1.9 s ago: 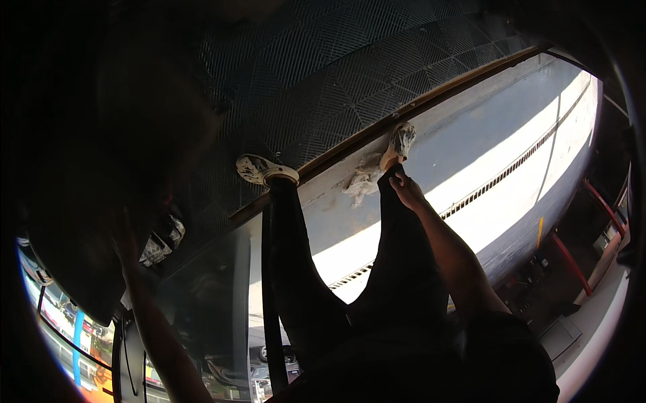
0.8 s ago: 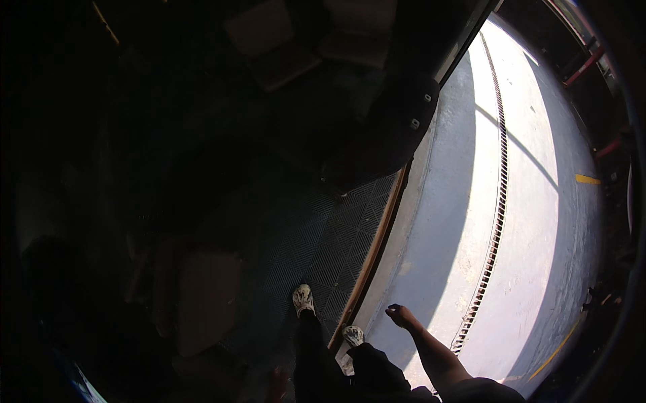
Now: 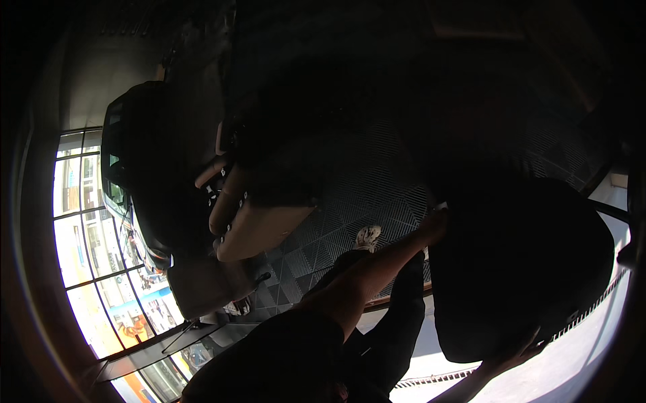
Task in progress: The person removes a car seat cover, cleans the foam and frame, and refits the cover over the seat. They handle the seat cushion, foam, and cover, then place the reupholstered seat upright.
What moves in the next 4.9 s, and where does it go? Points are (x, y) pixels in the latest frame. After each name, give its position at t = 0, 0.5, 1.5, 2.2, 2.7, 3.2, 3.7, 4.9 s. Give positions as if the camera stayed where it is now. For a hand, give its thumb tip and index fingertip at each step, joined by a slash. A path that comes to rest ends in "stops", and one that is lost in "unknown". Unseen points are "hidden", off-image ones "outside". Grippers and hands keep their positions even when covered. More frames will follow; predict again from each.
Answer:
car seat with dark cover: (495, 232) (494, 232) (494, 235) (500, 195) (439, 57) (385, 26) (410, 25) (449, 17)
left hand: (447, 224)/(447, 216) (452, 232)/(450, 227) (461, 215)/(457, 213) (402, 235)/(412, 214) (355, 140)/(368, 121) (337, 71)/(338, 69) (349, 9)/(335, 32) outside
right hand: (520, 336)/(541, 328) (500, 354)/(534, 343) (476, 374)/(495, 377) (521, 313)/(542, 303) outside outside (523, 66)/(528, 55) (490, 91)/(502, 76)

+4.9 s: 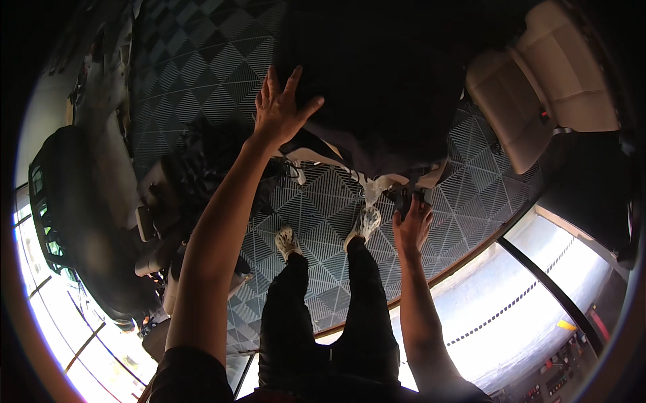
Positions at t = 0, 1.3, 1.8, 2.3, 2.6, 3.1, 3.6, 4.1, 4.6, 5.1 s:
car seat with dark cover: (368, 91) (339, 101) (340, 101) (331, 116) stops
torn clear plastic film: hidden (324, 133) (324, 133) (324, 133) (324, 133) (324, 133) (330, 129) (329, 127) (325, 127) (320, 154)
left hand: (316, 100)/(291, 68) (280, 72)/(281, 46) (307, 145)/(310, 143) (328, 136)/(326, 126) (324, 136)/(323, 128) (320, 133)/(320, 130) (318, 106)/(321, 105) (314, 107)/(307, 103) (305, 120)/(306, 120) (326, 170)/(325, 168)
right hand: (398, 214)/(416, 195) (410, 140)/(425, 130) (410, 136)/(430, 127) (365, 161)/(371, 160) (336, 143)/(340, 135) (338, 139)/(340, 137) (342, 131)/(344, 128) stops

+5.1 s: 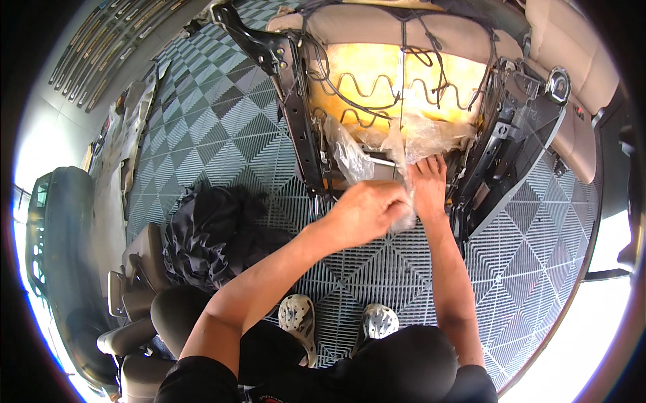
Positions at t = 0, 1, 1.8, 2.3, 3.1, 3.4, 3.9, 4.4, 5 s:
torn clear plastic film: (399, 151) (394, 150) (404, 138) (421, 164) (431, 204) (414, 260) (418, 276) (410, 200) (418, 289)
left hand: (401, 208)/(398, 204) (386, 201)/(393, 196) (365, 127)/(367, 144) (435, 233)/(430, 231) (404, 223)/(398, 218) (410, 224)/(408, 218) (427, 138)/(426, 143) (383, 217)/(379, 219) (418, 275)/(422, 264)
right hand: (407, 172)/(411, 168) (404, 173)/(410, 167) (405, 172)/(408, 165) (400, 170)/(404, 154) (419, 196)/(431, 175) (420, 230)/(423, 193) (411, 253)/(410, 241) (388, 229)/(409, 190) (425, 275)/(408, 267)

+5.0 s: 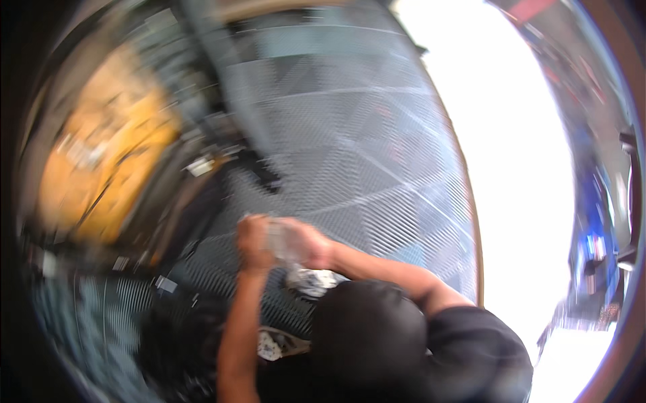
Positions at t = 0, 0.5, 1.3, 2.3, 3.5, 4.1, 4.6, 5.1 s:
torn clear plastic film: (283, 242) (373, 248) hidden hidden hidden hidden hidden hidden
left hand: (276, 227)/(268, 218) (327, 246)/(323, 211) (180, 222)/(172, 219) (168, 225)/(160, 221) (147, 208)/(142, 200) (143, 205)/(140, 196) (145, 198)/(142, 193) (146, 210)/(138, 220)
right hand: (277, 223)/(262, 233) (377, 238)/(375, 234) (190, 197)/(191, 183) (179, 199)/(173, 190) (166, 180)/(159, 176) (163, 176)/(157, 173) (160, 175)/(158, 168) (160, 174)/(164, 163)

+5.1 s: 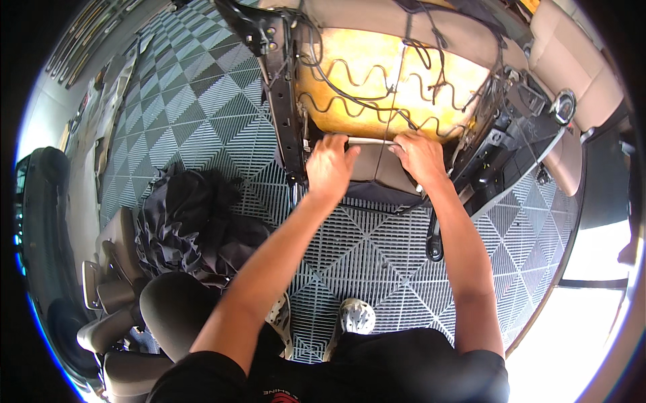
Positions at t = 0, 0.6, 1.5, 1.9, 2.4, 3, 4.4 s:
thin black tie cord: (394, 101) (394, 101) (394, 101) (400, 89) (402, 81) (400, 87) (411, 105)
left hand: (358, 149)/(344, 144) (364, 144)/(361, 152) (361, 151)/(359, 140) outside (375, 4)/outside stops
right hand: (393, 149)/(402, 148) (405, 151)/(406, 145) (414, 136)/(418, 124) (429, 70)/(435, 61) (431, 61)/(430, 47) (433, 66)/(445, 66) (411, 142)/(422, 123)

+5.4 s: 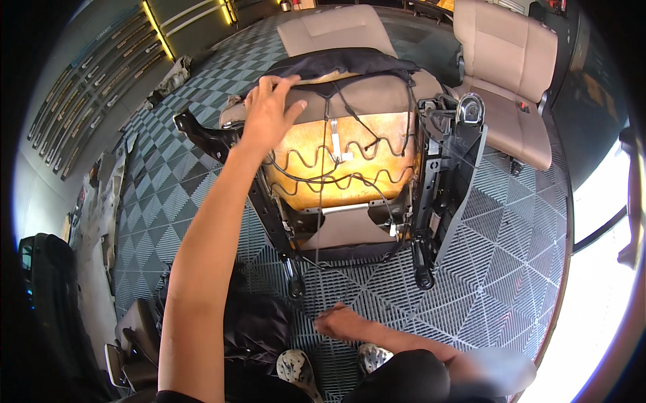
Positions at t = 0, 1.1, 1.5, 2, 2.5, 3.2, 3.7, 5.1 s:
thin black tie cord: (320, 207) (330, 154) (336, 154) (328, 149) (303, 204) hidden hidden hidden
left hand: (303, 103)/(291, 87) (332, 111)/(322, 112) (327, 108)/(319, 113) (326, 116)/(321, 118) (335, 107)/(341, 93) (367, 145)/(367, 142) (372, 142)/(375, 138) (372, 141)/(371, 132)
right hand: (320, 328)/(321, 323) (328, 158)/(317, 159) (335, 167)/(326, 176) (326, 169)/(320, 178) (301, 210)/(309, 203) (372, 168)/(389, 149) (373, 181)/(392, 160) (373, 182)/(388, 164)

